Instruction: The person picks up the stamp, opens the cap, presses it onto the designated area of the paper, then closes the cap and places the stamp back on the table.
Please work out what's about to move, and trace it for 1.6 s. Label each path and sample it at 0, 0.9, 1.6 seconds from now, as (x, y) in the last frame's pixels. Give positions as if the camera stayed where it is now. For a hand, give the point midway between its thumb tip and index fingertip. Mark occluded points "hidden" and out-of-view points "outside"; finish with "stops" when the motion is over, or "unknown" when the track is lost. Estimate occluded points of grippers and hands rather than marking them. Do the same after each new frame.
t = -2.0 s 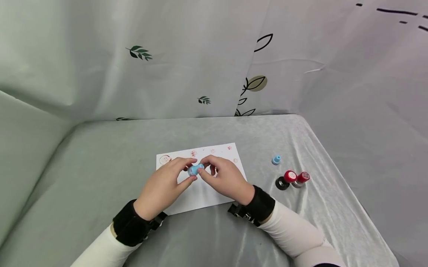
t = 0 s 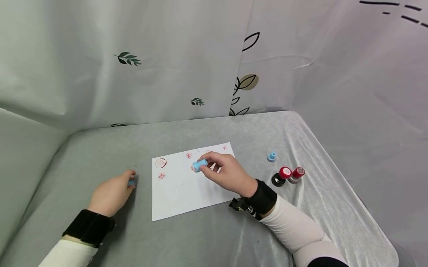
left hand: (128, 183) (150, 186) (188, 203)

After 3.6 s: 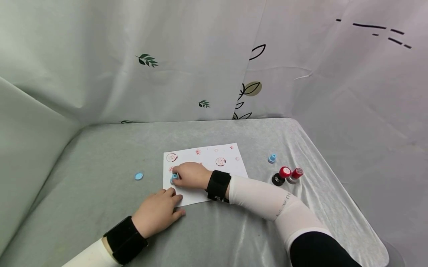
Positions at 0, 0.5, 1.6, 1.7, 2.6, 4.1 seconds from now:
small light blue stamp: (174, 178) (172, 178) (181, 172) (184, 170) (198, 164) (196, 166)
light blue stamp cap: (139, 177) (139, 177) (139, 177) (139, 177) (139, 177) (156, 170)
left hand: (178, 211) (178, 210) (178, 210) (178, 210) (177, 201) (152, 173)
right hand: (170, 182) (169, 181) (176, 176) (179, 174) (194, 168) (191, 170)

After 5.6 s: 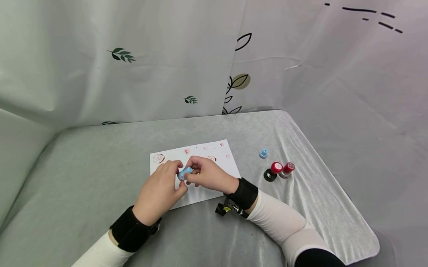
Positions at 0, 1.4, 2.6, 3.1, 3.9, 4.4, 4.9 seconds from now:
small light blue stamp: (185, 173) (138, 183) (125, 179) stops
left hand: (176, 177) (135, 186) (130, 175) (160, 171) (160, 177) (160, 181) (160, 183)
right hand: (181, 177) (190, 159) (191, 161) (188, 159) (207, 169) (258, 163) (272, 171)

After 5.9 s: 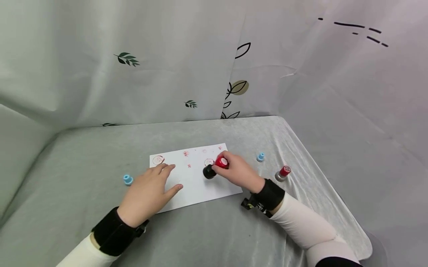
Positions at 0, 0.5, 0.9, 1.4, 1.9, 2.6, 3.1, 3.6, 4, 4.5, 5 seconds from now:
red-handled stamp with black base: (216, 167) (198, 166) (199, 165) (199, 165) (207, 160) (206, 161) (206, 161) (207, 160) (209, 159) (209, 159) (203, 167)
dark round stamp cap: hidden (186, 174) (186, 173) (186, 173) (176, 177) (141, 193) (137, 193) stops
left hand: (173, 178) (185, 173) (187, 174) (186, 173) (173, 182) (137, 193) (132, 195) (143, 194) (183, 197) (191, 200) (189, 200)
right hand: (213, 167) (195, 166) (195, 166) (196, 166) (203, 160) (202, 162) (203, 161) (203, 161) (205, 159) (205, 160) (197, 169)

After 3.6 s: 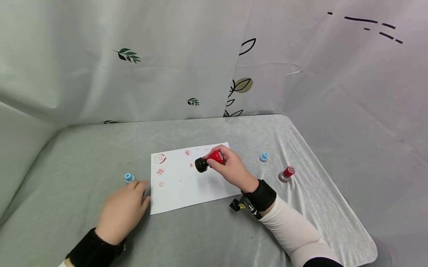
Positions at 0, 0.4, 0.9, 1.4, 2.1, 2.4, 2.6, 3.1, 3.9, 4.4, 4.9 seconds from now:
red-handled stamp with black base: (209, 161) (210, 160) (210, 160) (205, 168) (194, 173) (191, 172) (191, 172) (196, 172) (209, 160) (211, 164) (210, 166)
left hand: (144, 194) (184, 197) (192, 200) (190, 200) (188, 201) (189, 201) (188, 201) (188, 202) (189, 201) (160, 196) (136, 193)
right hand: (205, 161) (207, 159) (206, 160) (198, 169) (190, 177) (189, 176) (188, 176) (191, 173) (205, 158) (206, 162) (206, 164)

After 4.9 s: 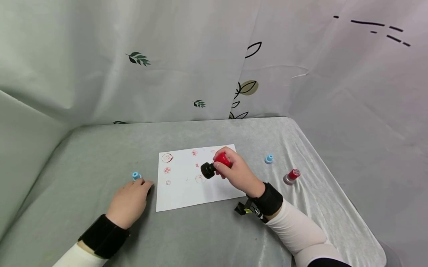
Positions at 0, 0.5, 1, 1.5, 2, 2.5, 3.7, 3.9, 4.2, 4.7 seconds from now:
red-handled stamp with black base: (215, 165) (216, 165) (213, 166) (211, 169) (208, 172) (208, 170) (208, 167) (207, 169) (202, 172) (179, 183)
dark round stamp cap: (148, 191) (151, 191) (181, 178) (194, 177) (195, 180) (196, 177) (195, 172) (195, 176) hidden hidden
left hand: (143, 191) (143, 196) (178, 181) (193, 177) (193, 177) (195, 176) (196, 171) (198, 175) (195, 178) (173, 188)
right hand: (212, 164) (212, 163) (209, 165) (205, 169) (203, 171) (204, 169) (204, 166) (202, 169) (197, 175) (204, 163)

